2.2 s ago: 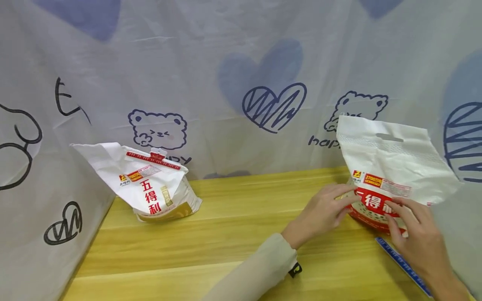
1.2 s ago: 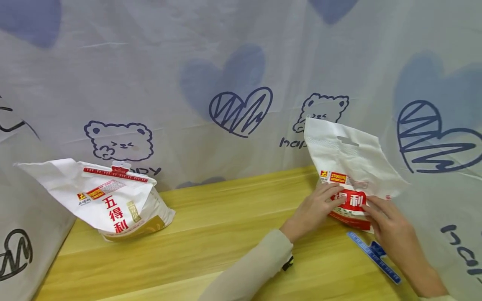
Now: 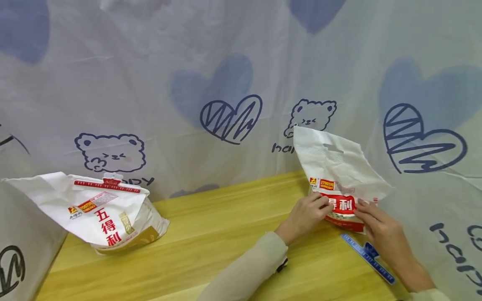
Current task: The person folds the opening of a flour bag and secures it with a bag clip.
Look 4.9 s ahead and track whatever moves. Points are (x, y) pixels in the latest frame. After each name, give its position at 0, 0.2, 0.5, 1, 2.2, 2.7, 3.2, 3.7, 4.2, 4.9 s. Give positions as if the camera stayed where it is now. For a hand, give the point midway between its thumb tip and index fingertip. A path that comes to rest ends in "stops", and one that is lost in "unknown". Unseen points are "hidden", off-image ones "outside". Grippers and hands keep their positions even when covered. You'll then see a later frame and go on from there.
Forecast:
white and red flour bag: (337, 182) (336, 183) (325, 183) (298, 184) (246, 192) (228, 196) (215, 198) (209, 201) (211, 198) (213, 198)
left hand: (325, 204) (323, 205) (313, 205) (290, 207) (244, 215) (226, 220) (215, 223) (211, 225) (210, 224) (201, 192)
right hand: (350, 215) (348, 214) (338, 212) (315, 210) (269, 213) (251, 215) (240, 215) (236, 217) (234, 216) (246, 184)

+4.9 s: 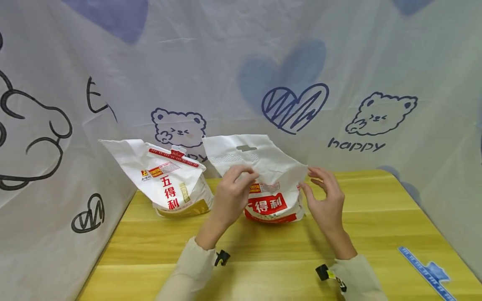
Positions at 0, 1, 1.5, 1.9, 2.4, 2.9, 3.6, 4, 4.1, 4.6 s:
left hand: (255, 176) (259, 141) (253, 145) (265, 156) (259, 156) (255, 153) stops
right hand: (300, 176) (301, 169) (300, 173) (296, 178) (291, 172) (294, 174) (296, 178) (311, 187) (315, 191) (341, 205)

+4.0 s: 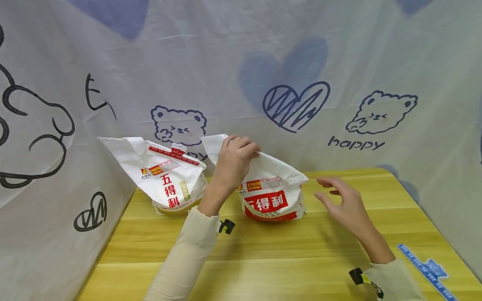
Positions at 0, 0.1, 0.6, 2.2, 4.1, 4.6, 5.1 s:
right hand: (312, 186) (315, 189) (341, 203) (405, 252) unknown

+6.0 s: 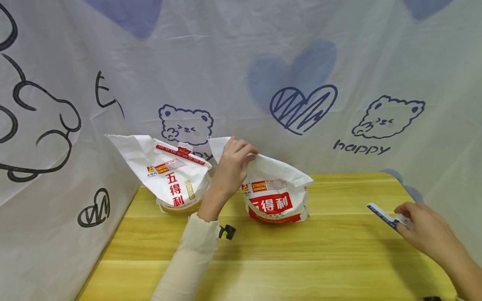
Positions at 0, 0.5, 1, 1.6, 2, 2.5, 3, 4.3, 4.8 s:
blue bag clip: (396, 223) (385, 210) (373, 198) (356, 184) (342, 174) (324, 167) (312, 163) (290, 167) (284, 169)
right hand: (388, 215) (378, 204) (368, 193) (353, 178) (341, 171) (327, 164) (316, 158) (294, 161) (286, 162)

